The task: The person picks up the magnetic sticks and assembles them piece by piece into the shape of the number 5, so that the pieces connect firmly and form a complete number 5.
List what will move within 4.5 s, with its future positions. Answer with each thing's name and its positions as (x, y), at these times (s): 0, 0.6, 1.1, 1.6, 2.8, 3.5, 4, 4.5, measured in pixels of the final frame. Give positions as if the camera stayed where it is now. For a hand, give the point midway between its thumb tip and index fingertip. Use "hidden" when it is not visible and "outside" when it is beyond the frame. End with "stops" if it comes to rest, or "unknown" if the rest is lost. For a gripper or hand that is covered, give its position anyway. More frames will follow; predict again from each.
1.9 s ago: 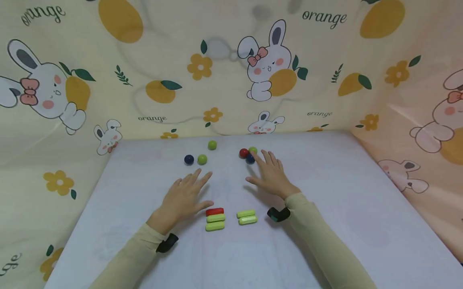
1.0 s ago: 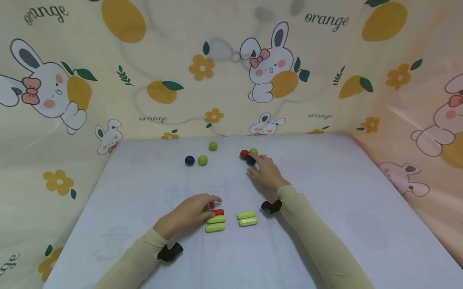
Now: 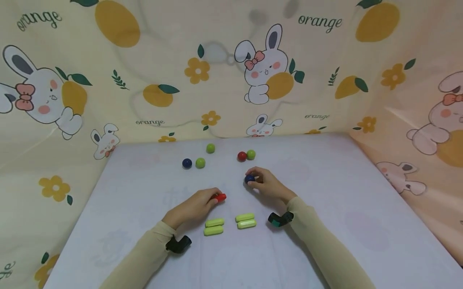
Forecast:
red magnetic stick: (219, 197) (222, 195) (225, 195) (232, 185) stops
dark blue magnetic ball: (250, 179) (239, 193) (237, 193) (245, 185) stops
dark blue magnetic ball: (187, 164) (187, 164) (187, 164) (187, 164) (187, 164) (184, 167) (188, 170) (202, 177)
left hand: (225, 200) (228, 197) (229, 194) (225, 189) (192, 159) (191, 166) (196, 170) (209, 177)
right hand: (251, 180) (241, 193) (238, 192) (246, 186) stops

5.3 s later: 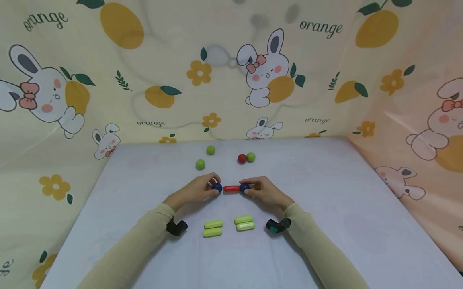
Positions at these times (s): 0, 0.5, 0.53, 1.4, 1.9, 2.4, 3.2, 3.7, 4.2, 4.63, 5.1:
red magnetic stick: (231, 189) (232, 189) (232, 189) (230, 182) (231, 178) stops
dark blue magnetic ball: (245, 189) (245, 188) (245, 188) (242, 182) (244, 178) stops
dark blue magnetic ball: (217, 188) (219, 190) (218, 190) (217, 182) (219, 178) stops
lime green magnetic stick: (213, 224) (213, 224) (213, 224) (213, 224) (213, 224) (213, 224) (215, 224) (214, 211) (217, 202) (218, 195) (218, 190)
left hand: (224, 187) (225, 189) (225, 188) (218, 180) (207, 181) (217, 211) (222, 223) (219, 212) (223, 201) (225, 194) (224, 189)
right hand: (246, 187) (246, 187) (246, 187) (244, 181) (246, 177) stops

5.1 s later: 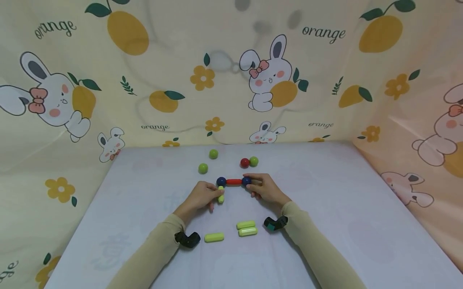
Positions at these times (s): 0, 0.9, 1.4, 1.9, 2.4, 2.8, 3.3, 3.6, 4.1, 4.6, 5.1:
green magnetic ball: (253, 161) (253, 161) (253, 161) (253, 161) (253, 161) (253, 161) (254, 161) (257, 164) (250, 174) (231, 197) (226, 202)
right hand: (250, 181) (249, 182) (249, 181) (250, 181) (251, 176) (263, 160) (257, 161) (260, 163) (252, 172) (234, 197) (229, 203)

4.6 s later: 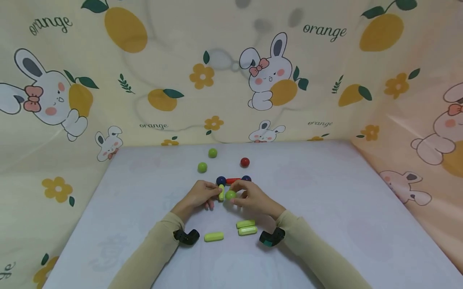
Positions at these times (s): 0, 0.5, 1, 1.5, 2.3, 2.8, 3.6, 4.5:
green magnetic ball: (231, 196) (226, 202) (224, 204) stops
right hand: (234, 196) (229, 203) (226, 204) (226, 204) (232, 201) (249, 209) (254, 218) (246, 223)

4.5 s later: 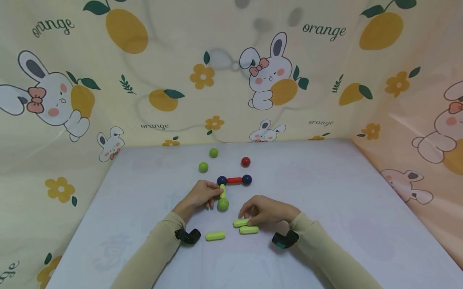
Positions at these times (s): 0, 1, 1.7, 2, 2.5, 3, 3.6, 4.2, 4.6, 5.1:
lime green magnetic stick: (242, 222) (241, 200) (238, 203) stops
right hand: (247, 222) (246, 202) (242, 204) (242, 204) (242, 203) (242, 202) (242, 203) (253, 173) (251, 156) (255, 162)

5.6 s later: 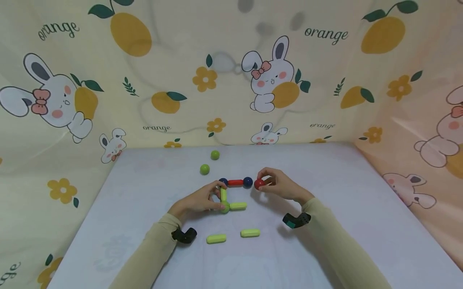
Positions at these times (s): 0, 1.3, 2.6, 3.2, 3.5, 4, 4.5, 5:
red magnetic ball: (259, 185) (251, 204) stops
lime green magnetic stick: (250, 233) (250, 233) (250, 233) (249, 232) (250, 230) (251, 227) (253, 229) (256, 221)
right hand: (262, 184) (253, 205) (253, 203) (249, 231) (249, 232) (251, 229) (253, 225) (258, 217)

